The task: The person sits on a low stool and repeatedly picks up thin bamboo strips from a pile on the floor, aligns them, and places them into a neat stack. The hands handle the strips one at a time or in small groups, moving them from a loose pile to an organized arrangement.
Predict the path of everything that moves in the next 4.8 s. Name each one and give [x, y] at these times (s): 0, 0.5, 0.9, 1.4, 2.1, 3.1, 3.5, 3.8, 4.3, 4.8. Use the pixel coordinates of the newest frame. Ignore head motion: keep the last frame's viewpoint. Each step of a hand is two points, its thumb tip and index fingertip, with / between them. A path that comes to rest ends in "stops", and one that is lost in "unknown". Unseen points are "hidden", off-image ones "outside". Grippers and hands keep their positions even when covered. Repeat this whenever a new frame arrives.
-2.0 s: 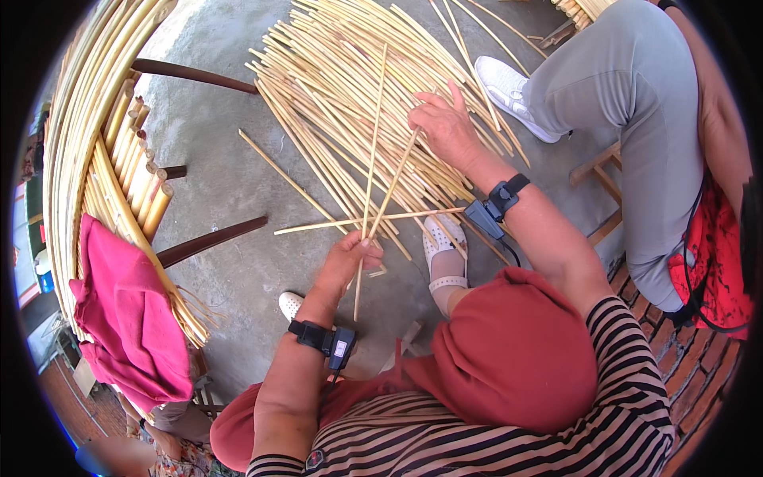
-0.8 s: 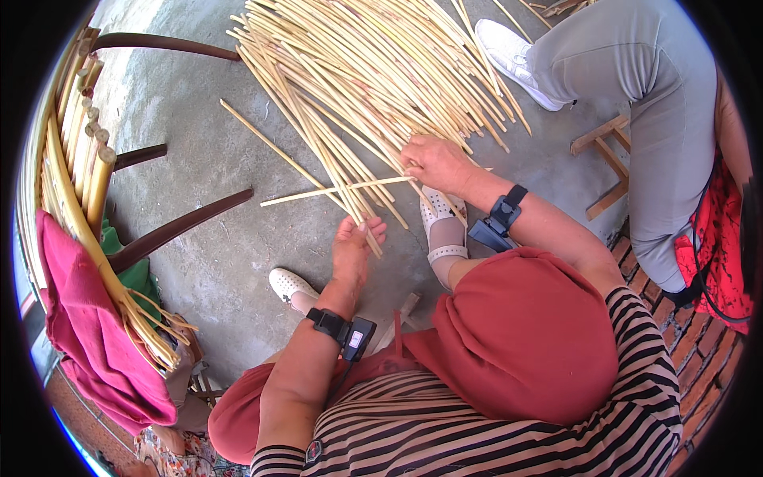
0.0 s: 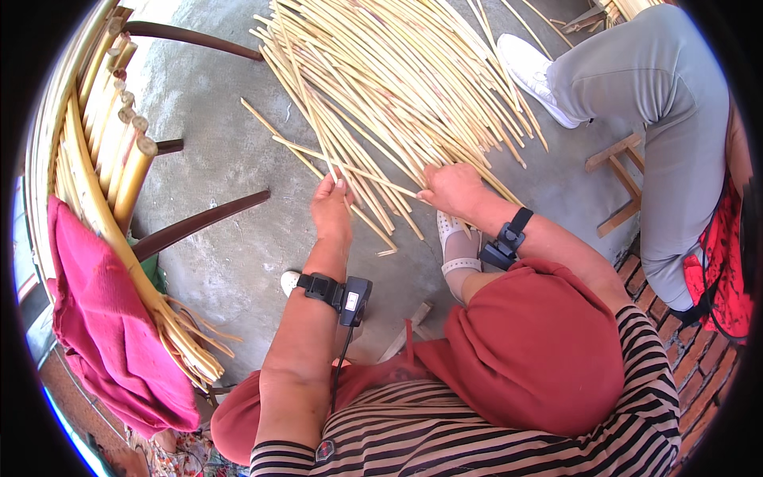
small bunch of pale bamboo strips: [310, 113] [345, 134] [392, 145] [391, 146] [326, 146] [324, 150] [324, 153] [322, 150] [372, 142] [430, 138]
short pale bamboo strip: [310, 113] [292, 141] stops
left hand: [342, 181]/[343, 170] [385, 196]/[389, 187] [423, 214]/[431, 209] [431, 224]/[437, 222] [380, 217]/[381, 209] [374, 220]/[377, 216] [374, 225]/[377, 221] [376, 212]/[381, 205] [412, 204]/[421, 201] [426, 254]/[432, 254]
right hand: [425, 192]/[434, 183] [408, 181]/[415, 185] [403, 176]/[400, 174] [404, 178]/[404, 184] [451, 161]/[457, 154] [435, 169]/[432, 156] [404, 180]/[405, 179] [406, 186]/[416, 191] [420, 222]/[434, 229] [426, 152]/[421, 157]

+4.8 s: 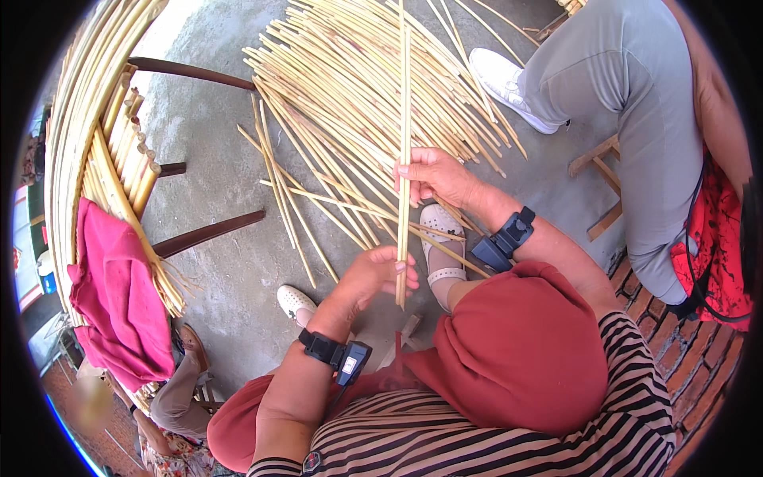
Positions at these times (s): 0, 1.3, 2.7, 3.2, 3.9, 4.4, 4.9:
small bunch of pale bamboo strips: [404, 155] [82, 173] hidden hidden hidden hidden hidden
short pale bamboo strip: [269, 173] [269, 173] [269, 173] [269, 173] [245, 166] [277, 162] [285, 157]
long yellow bamboo strip: [364, 210] hidden [366, 208] [362, 226] [285, 175] stops
slender yellow bamboo strip: [303, 191] [303, 191] [303, 191] [303, 191] [303, 191] [318, 190] hidden
left hand: [407, 264]/[414, 264] [77, 301]/[72, 290] [399, 211]/[398, 220] [357, 212]/[361, 229] [301, 202]/[266, 198] [326, 205]/[313, 197] [384, 181]/[388, 177]
right hand: [400, 168]/[396, 174] [255, 315]/[226, 271] [480, 239]/[485, 232] [464, 225]/[469, 218] [455, 147]/[461, 142] [423, 179]/[430, 174] [405, 215]/[406, 220]

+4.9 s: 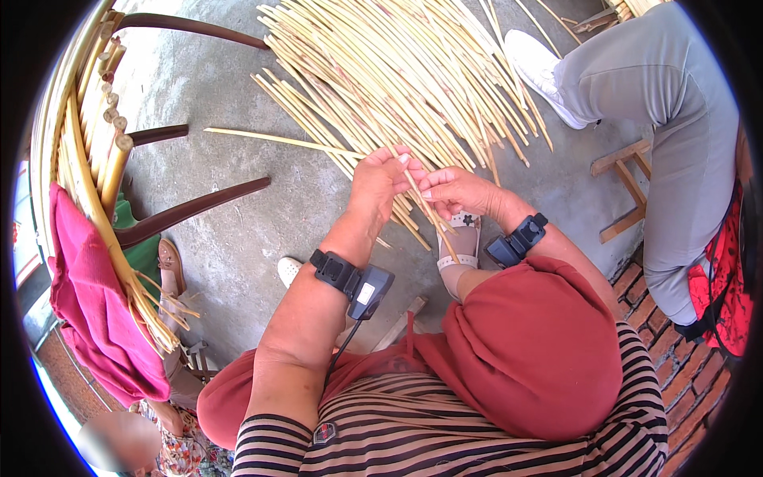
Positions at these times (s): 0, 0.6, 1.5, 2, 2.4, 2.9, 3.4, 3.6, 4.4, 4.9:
small bunch of red-streaked bamboo strips: [405, 171] [387, 165] [364, 168] [361, 172] [358, 165] [298, 159] [332, 127] [338, 128] [338, 158] [343, 161]
left hand: [403, 156]/[408, 152] [396, 168]/[396, 159] [386, 207]/[387, 198] [380, 208]/[382, 200] [379, 200]/[380, 190] [323, 183]/[323, 180] [348, 147]/[350, 145] [355, 147]/[358, 144] [355, 184]/[356, 182] [358, 187]/[361, 185]
right hand: [423, 195]/[423, 200] [471, 131]/[481, 123] [475, 126]/[478, 127] [458, 131]/[465, 128] [417, 172]/[417, 164] [400, 107]/[399, 71] [412, 152]/[392, 123] [412, 170]/[395, 138] [449, 92]/[445, 61] [418, 143]/[415, 112]

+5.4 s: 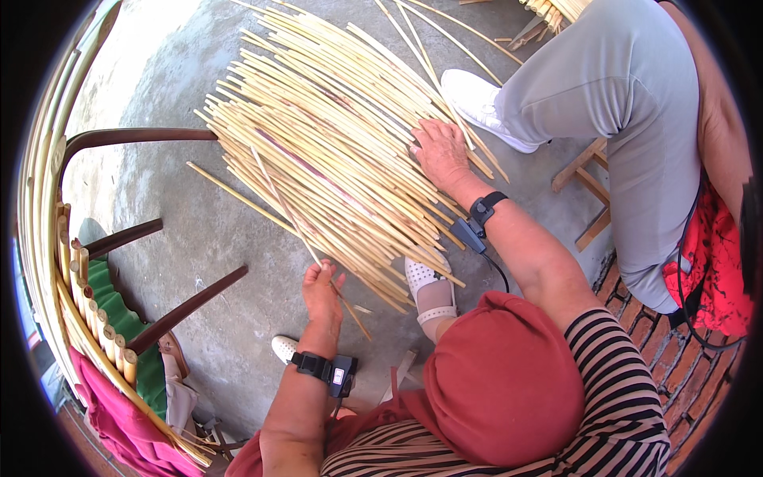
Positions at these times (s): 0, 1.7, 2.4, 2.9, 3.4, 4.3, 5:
small bunch of red-streaked bamboo strips: [305, 241] [329, 242] [287, 264] [236, 312] [283, 301] [294, 208] [330, 165]
left hand: [326, 265]/[327, 262] [351, 269]/[355, 265] [312, 294]/[316, 287] [274, 356]/[281, 348] [308, 353]/[312, 347] [320, 269]/[326, 263] [339, 195]/[343, 180]
right hand: [416, 149]/[414, 133] [417, 138]/[420, 108] [402, 157]/[390, 134] [396, 133]/[384, 122] [354, 100]/[349, 92] [401, 157]/[406, 159] [433, 142]/[422, 145]

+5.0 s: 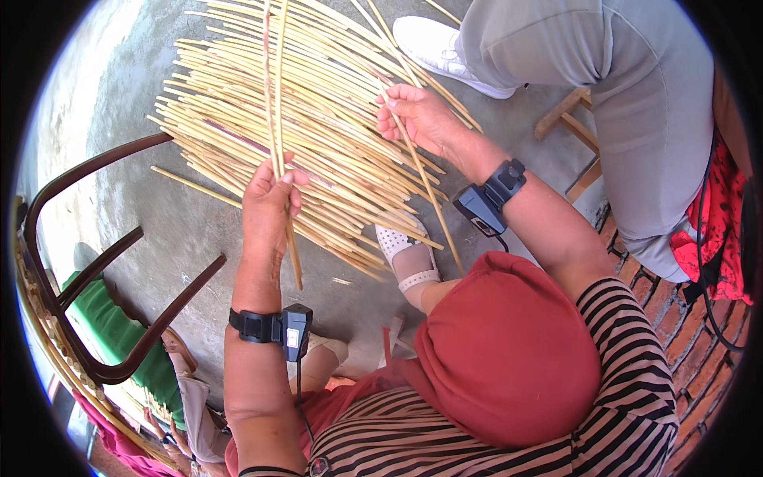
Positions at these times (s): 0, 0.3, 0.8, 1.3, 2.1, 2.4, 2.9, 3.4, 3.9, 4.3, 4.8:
small bunch of red-streaked bamboo strips: [277, 143] [381, 151] [363, 159] [355, 178] [214, 302] [225, 288] [228, 286] [231, 286] [234, 284] stops
left hand: [290, 173]/[293, 155] [384, 202]/[395, 195] [371, 209]/[376, 197] [373, 225]/[382, 216] [270, 336]/[267, 326] [277, 324]/[274, 315] [278, 323]/[275, 313] stops
right hand: [389, 98]/[377, 103] [392, 15]/[381, 14] [351, 121]/[343, 127] [341, 150]/[336, 154] [348, 95]/[348, 59] [359, 111]/[352, 85] [388, 65]/[377, 54] [393, 78]/[384, 69] [361, 98]/[358, 71] [377, 92]/[377, 63] [360, 119]/[352, 89]

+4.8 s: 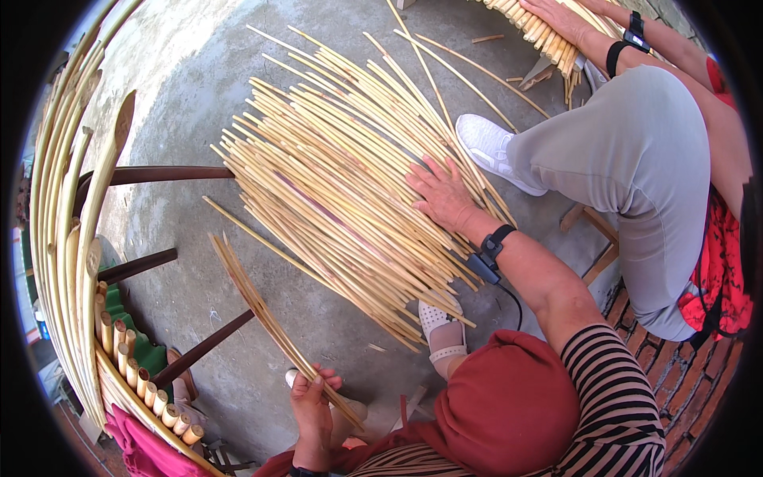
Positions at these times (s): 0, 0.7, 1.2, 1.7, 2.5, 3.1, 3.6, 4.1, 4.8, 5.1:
right hand: [415, 204]/[411, 174] [401, 223]/[392, 188] [409, 206]/[412, 171] [407, 203]/[400, 182] [448, 196]/[446, 179] unknown

